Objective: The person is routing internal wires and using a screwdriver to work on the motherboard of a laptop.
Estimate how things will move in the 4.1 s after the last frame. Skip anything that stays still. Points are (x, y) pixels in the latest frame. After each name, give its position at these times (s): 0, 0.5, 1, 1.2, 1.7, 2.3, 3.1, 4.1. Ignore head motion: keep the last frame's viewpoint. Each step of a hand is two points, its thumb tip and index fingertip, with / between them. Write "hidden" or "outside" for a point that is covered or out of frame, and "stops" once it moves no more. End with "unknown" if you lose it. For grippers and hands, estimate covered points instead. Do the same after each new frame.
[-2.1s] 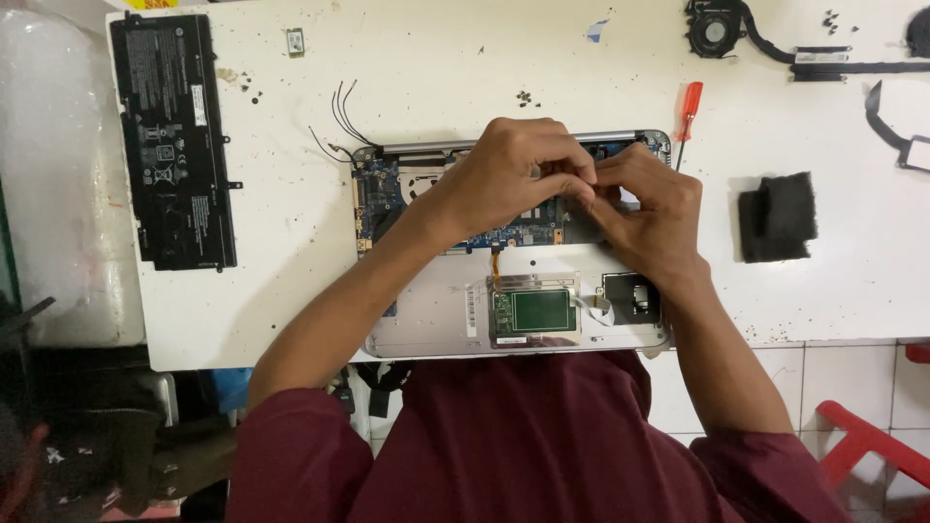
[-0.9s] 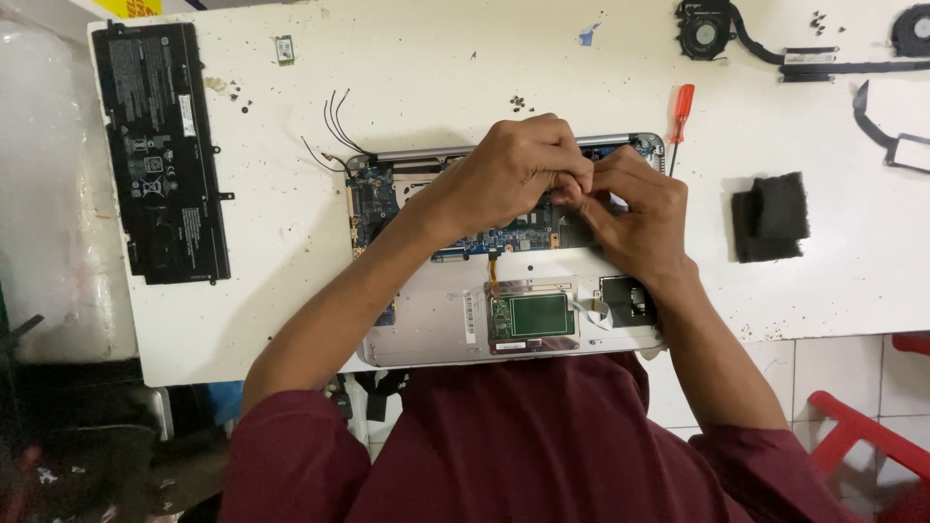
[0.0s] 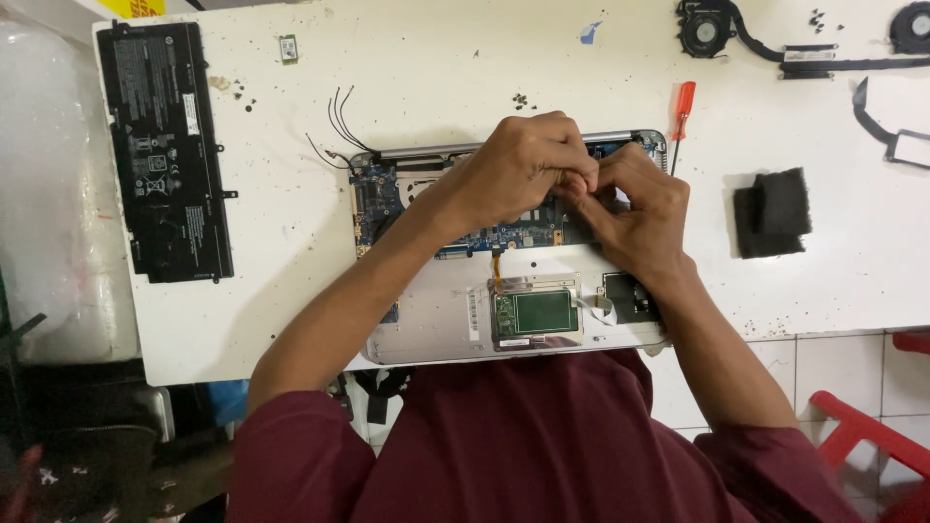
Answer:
black precision screwdriver: hidden (684, 147) (712, 150) (714, 151) (711, 153) (709, 150) (714, 142) (672, 156)
left hand: (592, 181)/(591, 189) (544, 176)/(548, 179) (539, 196)/(532, 210) (538, 199)/(533, 210) (530, 189)/(553, 197) (506, 108)/(508, 100) (567, 121)/(565, 128) (602, 143)/(612, 145)
right hand: (563, 180)/(588, 194) (658, 135)/(662, 141) (689, 139)/(689, 148) (691, 139)/(688, 149) (684, 139)/(682, 143) (685, 144)/(685, 140) (700, 136)/(717, 134) (664, 157)/(685, 158)

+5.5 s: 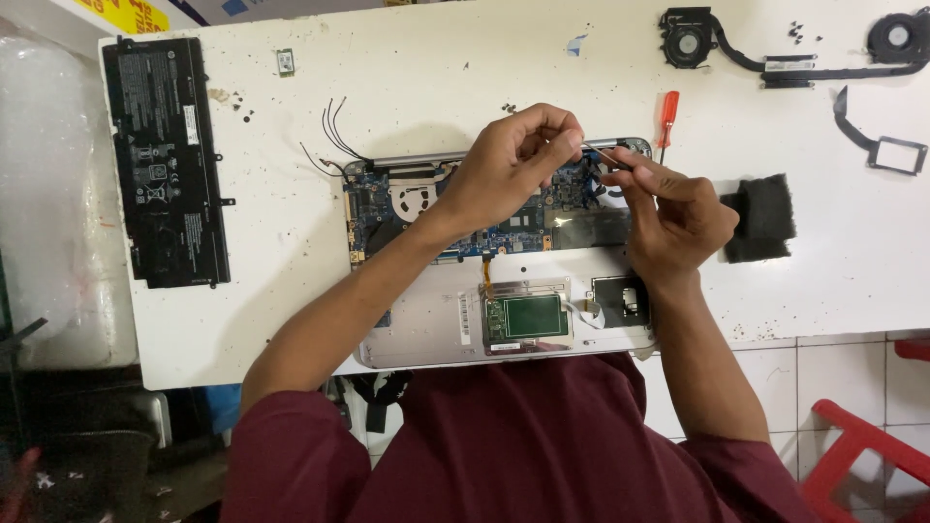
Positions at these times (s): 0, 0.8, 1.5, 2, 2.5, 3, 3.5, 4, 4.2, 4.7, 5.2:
black precision screwdriver: (628, 169) (637, 167) (641, 164) (637, 160) (639, 165) (725, 142) (697, 137) (687, 134) (683, 137) (680, 137) (667, 135)
black internal laptop cable: (593, 179) (593, 179) (593, 179) (593, 179) (593, 179) (613, 162) (630, 149) (624, 151) (623, 151) (619, 150) (612, 146)
left hand: (571, 143)/(582, 141) (576, 145)/(587, 143) (580, 153)/(592, 146) (578, 146)/(587, 141) (586, 151)/(594, 148) (673, 136)/(662, 139) (642, 144)/(642, 143) (624, 157)/(628, 142) (624, 153)/(629, 144) (621, 153)/(631, 143) (618, 149)/(633, 142)
right hand: (618, 174)/(635, 177) (628, 164)/(644, 162) (636, 160)/(643, 160) (652, 163)/(636, 152) (658, 168)/(634, 167) (737, 123)/(728, 135) (695, 112)/(675, 125) (680, 111)/(665, 123) (677, 116)/(663, 127) (677, 115)/(663, 128) (681, 122)/(654, 127)

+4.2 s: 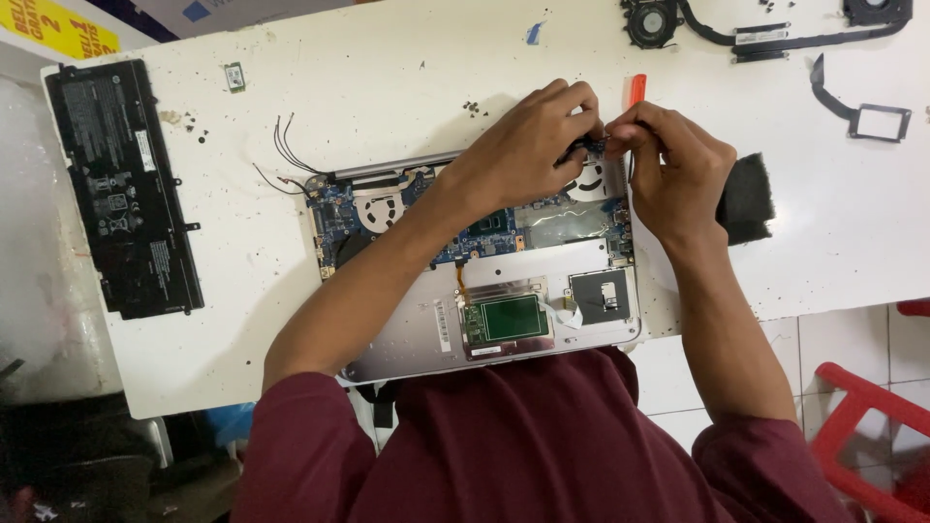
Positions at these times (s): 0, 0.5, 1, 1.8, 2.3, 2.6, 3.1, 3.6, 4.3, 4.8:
black precision screwdriver: (639, 132) (636, 132) (624, 130) (618, 130) (617, 124) (616, 123) (624, 122) (627, 126) (619, 125) (617, 120)
left hand: (584, 150)/(589, 140) (581, 150)/(591, 138) (579, 145)/(594, 136) (575, 146)/(583, 136) (575, 145)/(588, 137) (576, 146)/(589, 139) (621, 156)/(616, 131) (628, 136)/(627, 133) (620, 137)/(619, 125) (610, 124)/(619, 116)
right hand: (631, 110)/(618, 123) (632, 110)/(618, 124) (638, 116)/(609, 123) (592, 124)/(613, 121) (616, 113)/(627, 127) (605, 107)/(629, 121) (606, 112)/(642, 121) (615, 119)/(633, 128) (595, 127)/(623, 116) (591, 129)/(614, 113)

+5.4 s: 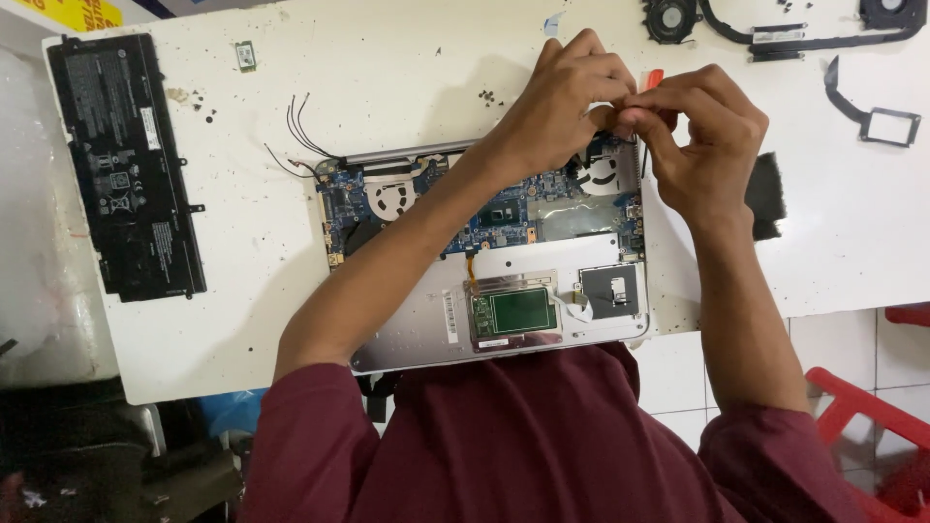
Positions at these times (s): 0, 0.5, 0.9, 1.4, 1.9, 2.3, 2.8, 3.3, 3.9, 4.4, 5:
black precision screwdriver: (629, 108) (630, 109) (634, 110) (744, 76) (693, 97) (653, 115) (671, 118) hidden hidden (670, 107) (710, 102)
black internal laptop cable: hidden hidden hidden hidden hidden (601, 128) (590, 122) (576, 135) stops
left hand: (636, 116)/(635, 120) (643, 122)/(631, 124) (637, 112)/(627, 130) (617, 138)/(592, 125) (586, 119)/(581, 124) (595, 116)/(584, 111) (595, 122)/(584, 116) (592, 82)/(565, 93) (442, 81)/(473, 84) (454, 89)/(469, 103) (461, 97)/(465, 92)
right hand: (619, 106)/(634, 99) (625, 102)/(635, 105) (626, 103)/(641, 108) (797, 52)/(782, 67) (728, 66)/(723, 81) (667, 92)/(671, 101) (689, 91)/(689, 92) (633, 145)/(604, 132) (628, 141)/(622, 124) (699, 111)/(658, 105) (733, 87)/(712, 68)

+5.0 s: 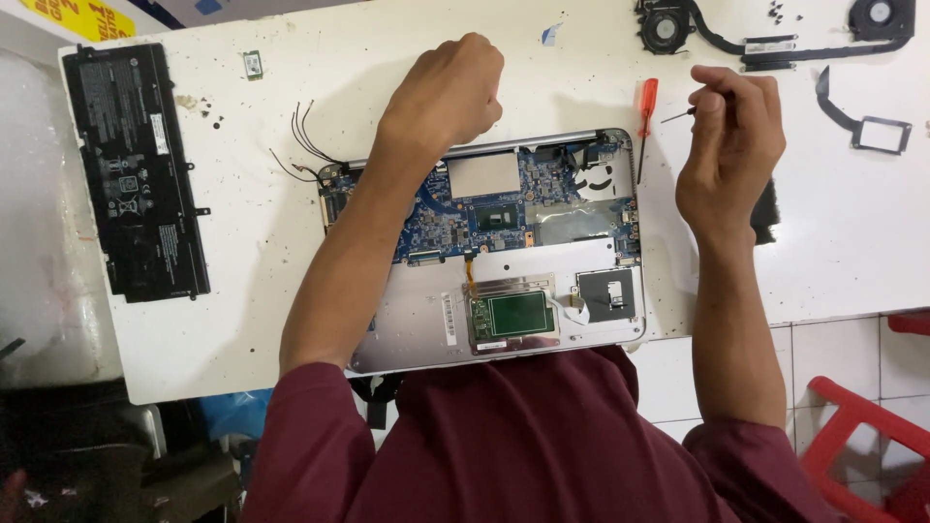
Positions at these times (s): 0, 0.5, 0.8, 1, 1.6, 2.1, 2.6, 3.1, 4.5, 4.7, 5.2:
black precision screwdriver: (697, 109) (703, 105) (682, 104) (671, 111) (668, 134) (671, 133) (665, 132) (671, 130) (710, 188) (686, 197) (670, 194)
left hand: (459, 105)/(462, 100) (445, 102)/(471, 110) (529, 85)/(524, 63) (569, 111)/(560, 65) (613, 126)/(602, 80) (619, 129)/(604, 82) (620, 124)/(598, 79) (629, 109)/(586, 74) (671, 190)/(660, 174) (658, 200)/(656, 195) (633, 200)/(643, 197)
right hand: (719, 95)/(699, 77) (727, 93)/(709, 72) (713, 96)/(690, 83) (698, 120)/(676, 98) (693, 153)/(682, 122) (694, 146)/(683, 119) (688, 146)/(677, 130) (694, 155)/(691, 137) (718, 172)/(701, 179) (684, 185)/(678, 197) (661, 192)/(662, 186)

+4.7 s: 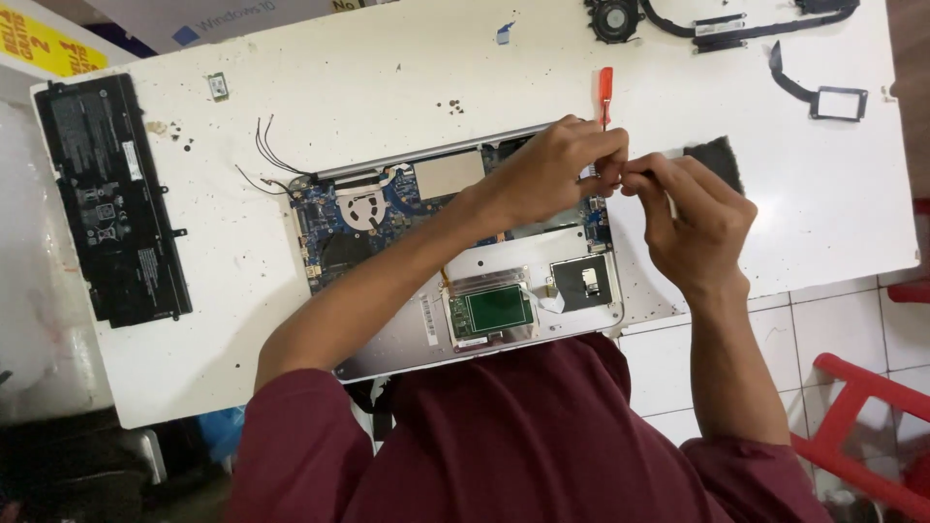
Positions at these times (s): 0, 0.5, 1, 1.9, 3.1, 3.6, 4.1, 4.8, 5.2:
black precision screwdriver: (636, 176) (624, 176) (615, 179) (630, 187) (655, 187) (655, 189) (655, 188) (637, 192) (631, 187)
left hand: (617, 183)/(612, 178) (595, 185)/(603, 182) (583, 186)/(597, 181) (590, 179)/(598, 168) (607, 189)/(624, 180) (598, 189)/(635, 169) (595, 191)/(617, 152) (596, 184)/(602, 174) (595, 190)/(604, 177)
right hand: (633, 165)/(629, 177) (616, 174)/(615, 168) (607, 178)/(603, 170) (629, 172)/(620, 181) (665, 180)/(658, 172) (671, 177)/(660, 172) (667, 176)/(659, 176) (648, 182)/(636, 182) (634, 177)/(628, 166)

